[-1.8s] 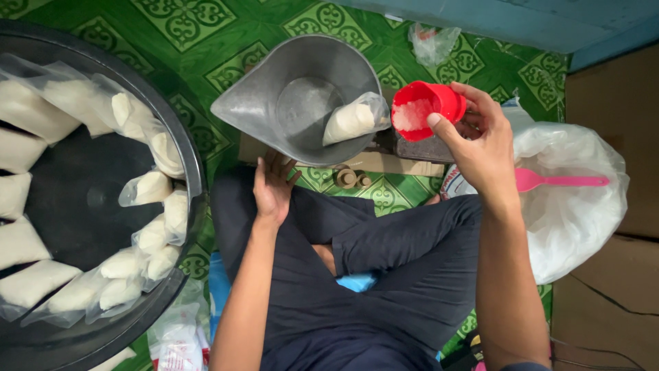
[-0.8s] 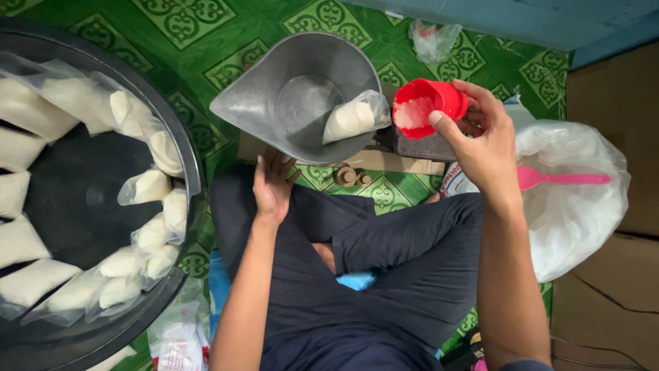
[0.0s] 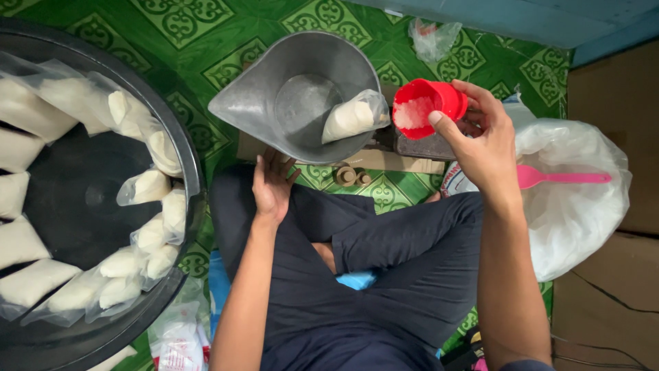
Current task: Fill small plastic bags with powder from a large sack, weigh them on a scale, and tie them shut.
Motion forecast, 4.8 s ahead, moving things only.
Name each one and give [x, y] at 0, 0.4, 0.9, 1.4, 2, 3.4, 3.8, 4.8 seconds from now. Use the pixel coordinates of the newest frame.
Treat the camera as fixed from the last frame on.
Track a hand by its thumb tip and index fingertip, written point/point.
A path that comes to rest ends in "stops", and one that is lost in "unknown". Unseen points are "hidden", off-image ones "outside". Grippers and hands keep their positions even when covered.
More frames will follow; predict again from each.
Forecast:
red plastic scoop cup: [427, 107] [427, 109] [440, 114] [521, 146] [564, 196] [512, 198] stops
left hand: [258, 157]/[273, 147] [259, 158]/[273, 148] [273, 157]/[281, 152] [301, 173]/[301, 165] [328, 192]/[322, 187] [333, 188]/[328, 186] stops
right hand: [429, 116]/[456, 82] [430, 117]/[456, 83] [446, 120]/[472, 89] [524, 155]/[548, 131] [533, 205]/[568, 186] [499, 208]/[508, 199] [423, 145]/[424, 135] [393, 110]/[393, 106]

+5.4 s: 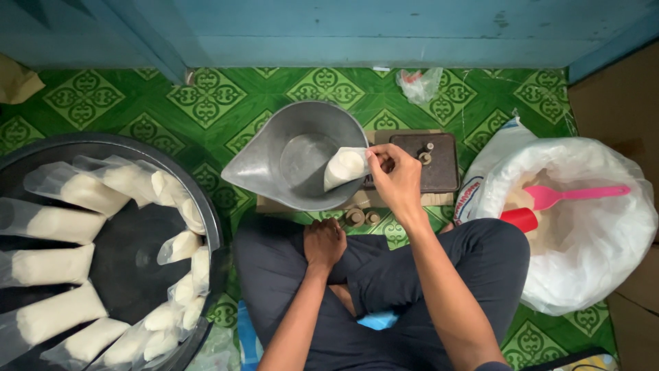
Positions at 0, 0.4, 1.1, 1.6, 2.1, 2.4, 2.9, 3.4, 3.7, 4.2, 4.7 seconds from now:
small clear bag of powder: [346, 167] [344, 168] [335, 184] [348, 259] [364, 280] [370, 284] [376, 287] [392, 287] [413, 287] [435, 287] [437, 283]
left hand: [338, 228]/[334, 230] [337, 228]/[334, 231] [354, 254]/[358, 250] [393, 281]/[331, 235] [385, 295]/[360, 267] [387, 299]/[365, 271] [391, 299]/[372, 270] [406, 297]/[394, 269] [437, 298]/[425, 269] [467, 296]/[460, 267] [466, 292]/[462, 262]
right hand: [370, 156]/[368, 152] [365, 156]/[364, 155] [354, 170]/[354, 167] [367, 255]/[366, 249] [392, 275]/[393, 271] [405, 275]/[403, 279] [418, 275]/[416, 269] [432, 277]/[430, 276] [487, 257]/[486, 263] [561, 216]/[556, 239] [535, 233]/[555, 220]

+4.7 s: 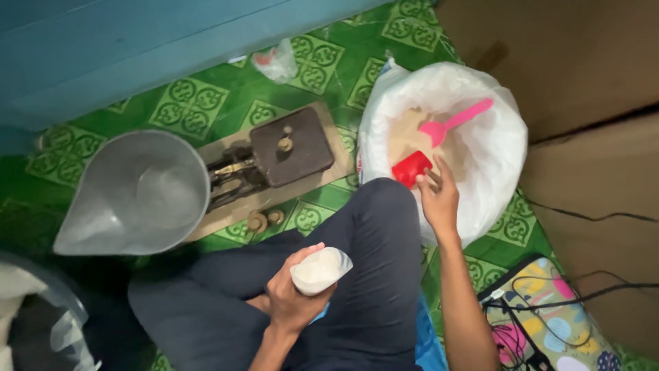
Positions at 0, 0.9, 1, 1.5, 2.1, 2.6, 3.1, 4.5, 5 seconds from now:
small clear bag of powder: [319, 270] [233, 314] [227, 319] [187, 348] [165, 364] outside [180, 364] outside outside
left hand: [335, 275]/[316, 249] [246, 320]/[215, 291] [238, 323]/[209, 295] [220, 342]/[182, 309] [189, 355]/[161, 338] [191, 364]/[171, 343] outside/[166, 347] outside outside
right hand: [421, 177]/[436, 157] [251, 295]/[243, 272] [210, 327]/[200, 298] [161, 339]/[161, 333] [152, 353]/[153, 348] [161, 363]/[166, 360] [159, 360]/[151, 352] outside [195, 293]/[190, 267]

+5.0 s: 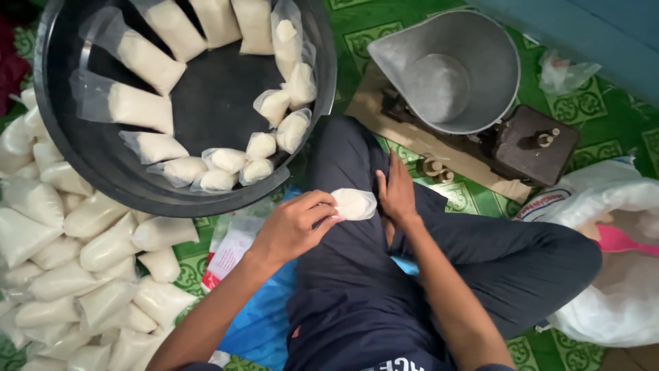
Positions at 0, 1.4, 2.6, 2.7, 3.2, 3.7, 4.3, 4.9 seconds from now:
small clear bag of powder: [352, 204] [346, 206] [394, 205] [390, 207] [392, 232] [411, 267] [428, 201] [418, 186]
left hand: [339, 217]/[333, 217] [349, 223]/[332, 179] [411, 219]/[398, 219] [411, 220]/[397, 219] [417, 246]/[393, 242] [426, 285]/[401, 279] [446, 209]/[435, 185] [433, 236]/[415, 164]
right hand: [378, 169]/[392, 148] [371, 216]/[366, 214] [393, 206]/[401, 170] [394, 198]/[420, 192] [404, 204]/[433, 218] [435, 256]/[484, 256] [574, 183]/[522, 138] [393, 197]/[369, 196]

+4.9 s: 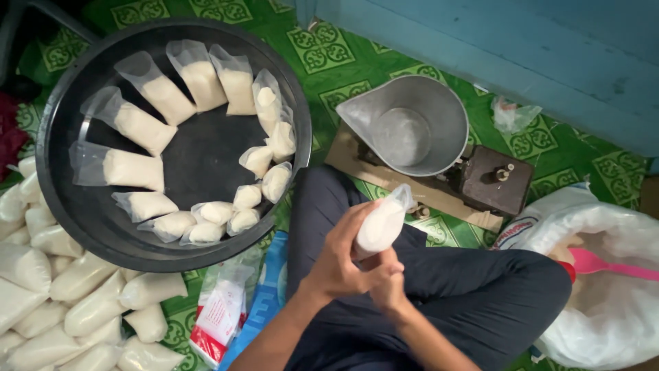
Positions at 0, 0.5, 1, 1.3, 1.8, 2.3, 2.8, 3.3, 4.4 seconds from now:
small clear bag of powder: [382, 224] [367, 251] [371, 247] [369, 245] [370, 243] [363, 255] [363, 279] [363, 262] [323, 234]
left hand: [399, 267]/[378, 204] [385, 301]/[398, 230] [391, 280]/[388, 226] [394, 276]/[391, 219] [390, 258]/[383, 242] [382, 269]/[369, 265] [380, 295]/[369, 292] [385, 272]/[384, 251] [326, 229]/[323, 222]
right hand: [367, 234]/[347, 235] [360, 231]/[342, 234] [412, 212]/[393, 199] [393, 254]/[387, 238] [396, 245]/[398, 228] [379, 237]/[394, 247] [369, 277]/[408, 271] [381, 255]/[396, 241] [338, 228]/[340, 227]

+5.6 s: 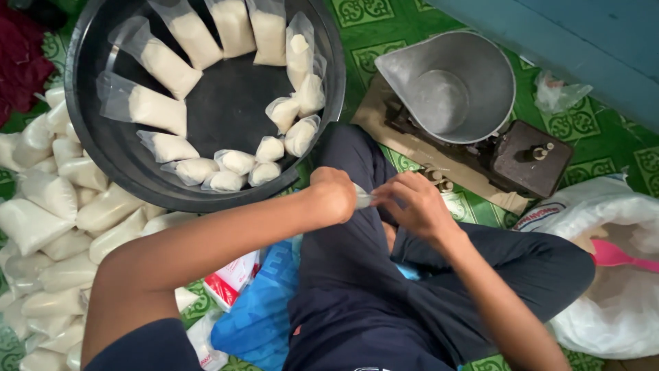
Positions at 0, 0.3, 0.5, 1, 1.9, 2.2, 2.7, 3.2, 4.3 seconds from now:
small clear bag of powder: [361, 197] [366, 198] [364, 196] [357, 190] [360, 210] [358, 213] [366, 236] [372, 220] [390, 218]
left hand: [340, 216]/[340, 197] [341, 212]/[345, 196] [340, 214]/[345, 195] [342, 201]/[342, 204] [347, 210]/[340, 216] [346, 210]/[342, 214] [347, 232]/[345, 236] [354, 235]/[350, 236] [387, 212]/[386, 235]
right hand: [373, 196]/[375, 194] [378, 208]/[380, 186] [362, 210]/[368, 173] [367, 204]/[373, 202] [372, 212]/[379, 210] [370, 221]/[379, 216] [383, 240]/[386, 235] [402, 235]/[403, 233] [402, 209]/[414, 229]

